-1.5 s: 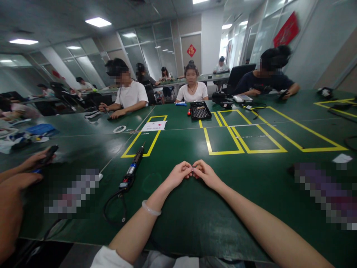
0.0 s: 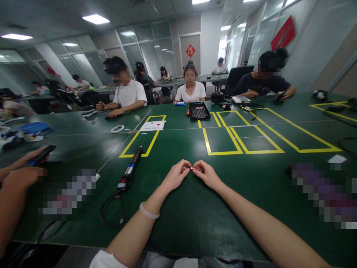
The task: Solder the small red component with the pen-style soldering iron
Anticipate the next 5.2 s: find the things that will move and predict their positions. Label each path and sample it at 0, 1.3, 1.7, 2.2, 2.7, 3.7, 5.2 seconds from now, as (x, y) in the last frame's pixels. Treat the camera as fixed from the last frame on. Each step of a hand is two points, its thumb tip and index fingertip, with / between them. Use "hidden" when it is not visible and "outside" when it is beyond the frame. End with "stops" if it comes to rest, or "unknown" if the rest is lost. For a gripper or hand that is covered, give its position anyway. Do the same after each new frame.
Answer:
black and blue pen-style soldering iron: (130, 169) (135, 166) (161, 161) (184, 158) (186, 159) (168, 162) (126, 175)
small red component: (192, 168) (190, 171) (190, 171) (191, 170) (189, 171) (163, 178) (167, 174)
left hand: (189, 169)/(192, 167) (137, 183)/(131, 175) (164, 178)/(158, 171) (187, 176)/(181, 166) (188, 177)/(183, 164) (168, 178)/(163, 165) (165, 176)/(169, 172)
right hand: (193, 170)/(194, 169) (192, 173)/(192, 171) (193, 173)/(192, 171) (194, 172)/(193, 170) (192, 174)/(190, 172) (193, 178)/(190, 176) (191, 175)/(194, 180)

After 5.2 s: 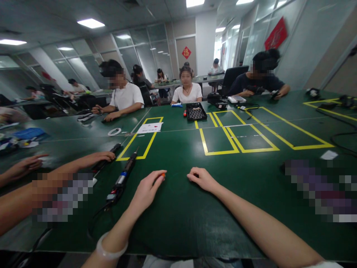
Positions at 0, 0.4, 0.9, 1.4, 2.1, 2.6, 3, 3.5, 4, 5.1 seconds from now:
black and blue pen-style soldering iron: (122, 177) (122, 177) (122, 177) (122, 177) (124, 176) (137, 170) (173, 161) (184, 160) (183, 159) (127, 173)
small red component: (164, 176) (175, 173) (189, 171) (188, 172) (187, 173) (187, 173) (186, 173) (187, 174) (184, 173) (124, 189)
left hand: (162, 177)/(166, 173) (190, 168)/(191, 164) (190, 173)/(188, 171) (181, 172)/(181, 165) (122, 193)/(114, 182) (140, 188)/(134, 178) (178, 178)/(170, 168) (187, 178)/(182, 166) (186, 175)/(180, 163) (126, 189)/(120, 178)
right hand: (188, 176)/(191, 181) (189, 173)/(188, 172) (190, 171)/(191, 170) (189, 174)/(189, 172) (189, 175)/(189, 173) (188, 175)/(188, 174) (188, 175)/(188, 173) (189, 175)/(188, 174) (188, 176)/(185, 173) (187, 181)/(185, 180)

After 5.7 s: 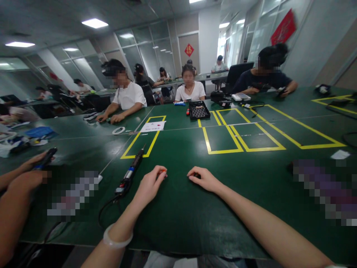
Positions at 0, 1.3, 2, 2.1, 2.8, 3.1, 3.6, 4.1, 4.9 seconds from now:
black and blue pen-style soldering iron: (129, 173) (129, 173) (129, 173) (129, 173) (130, 172) (137, 168) (172, 160) (183, 159) (182, 158)
small red component: (166, 176) (192, 168) (191, 171) (191, 170) (190, 171) (190, 172) (190, 172) (188, 172) (181, 173)
left hand: (164, 173)/(166, 172) (193, 169)/(191, 168) (155, 177)/(150, 161) (143, 180)/(133, 163) (131, 187)/(127, 176) (140, 185)/(135, 175) (178, 179)/(171, 166) (188, 178)/(182, 163) (182, 174)/(177, 163)
right hand: (190, 178)/(189, 178) (193, 169)/(192, 168) (193, 173)/(191, 171) (193, 173)/(191, 171) (193, 174)/(191, 172) (192, 174)/(191, 171) (192, 174)/(192, 170) (191, 176)/(190, 175) (189, 180)/(185, 176)

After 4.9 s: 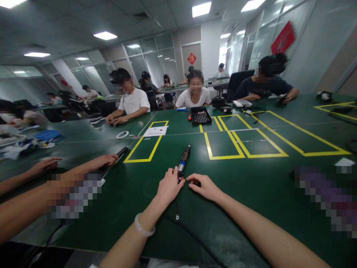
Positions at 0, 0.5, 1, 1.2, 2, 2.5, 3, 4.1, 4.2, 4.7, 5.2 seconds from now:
black and blue pen-style soldering iron: (183, 163) (162, 169) (132, 175) (131, 176) (130, 177) (130, 177) (130, 177) (132, 176) (131, 176) (146, 172) (186, 164)
small red component: (182, 179) (156, 185) (126, 191) (127, 191) hidden hidden (195, 175) (192, 177) stops
left hand: (183, 180)/(178, 168) (158, 185)/(155, 176) (129, 190)/(125, 183) (129, 191)/(126, 184) (193, 170)/(194, 165) (196, 173)/(194, 174) (195, 176)/(194, 175) (133, 190)/(122, 177) (131, 192)/(123, 180) (148, 187)/(143, 180) (189, 183)/(182, 174)
right hand: (190, 186)/(186, 182) (192, 184)/(189, 183) (193, 184)/(189, 183) (193, 184)/(189, 183) (194, 177)/(192, 173) (192, 178)/(193, 177) (195, 174)/(196, 175) (193, 179)/(193, 177) stops

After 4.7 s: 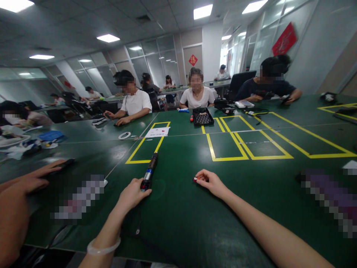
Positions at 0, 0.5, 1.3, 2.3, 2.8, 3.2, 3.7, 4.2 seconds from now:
black and blue pen-style soldering iron: (150, 173) (190, 165) (193, 165) (192, 165) (169, 172) (136, 179) (133, 178) (131, 179)
small red component: (195, 179) (195, 178) (196, 179) (192, 179) (164, 189) (130, 195) (128, 196) (136, 186)
left hand: (151, 189)/(146, 181) (192, 185)/(185, 176) (196, 186)/(189, 177) (192, 181)/(187, 174) (168, 189)/(162, 182) (135, 194)/(130, 188) (130, 197)/(127, 192) (140, 189)/(139, 186)
right hand: (196, 181)/(196, 179) (197, 180)/(197, 178) (197, 181)/(197, 179) (197, 181)/(195, 179) (199, 182)/(197, 183) (199, 182)/(197, 184) (199, 182)/(197, 184) (197, 182)/(200, 186)

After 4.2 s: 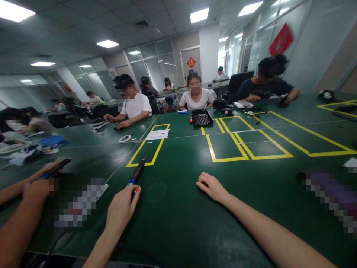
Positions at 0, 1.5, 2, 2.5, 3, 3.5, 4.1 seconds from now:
black and blue pen-style soldering iron: (133, 181) (133, 181) (133, 181) (131, 184) (146, 178) (184, 167) (191, 167)
small red component: (137, 190) (196, 183) (195, 184) (195, 184) (194, 183) (197, 180) (196, 180)
left hand: (141, 193)/(140, 190) (196, 185)/(197, 183) (155, 193)/(149, 173) (129, 203)/(123, 192) (148, 195)/(143, 186) (187, 187)/(180, 175) (195, 187)/(188, 177)
right hand: (198, 183)/(201, 188) (197, 185)/(197, 183) (197, 186)/(196, 184) (197, 186)/(195, 183) (197, 185)/(195, 184) (198, 181)/(198, 179) (198, 181)/(198, 180)

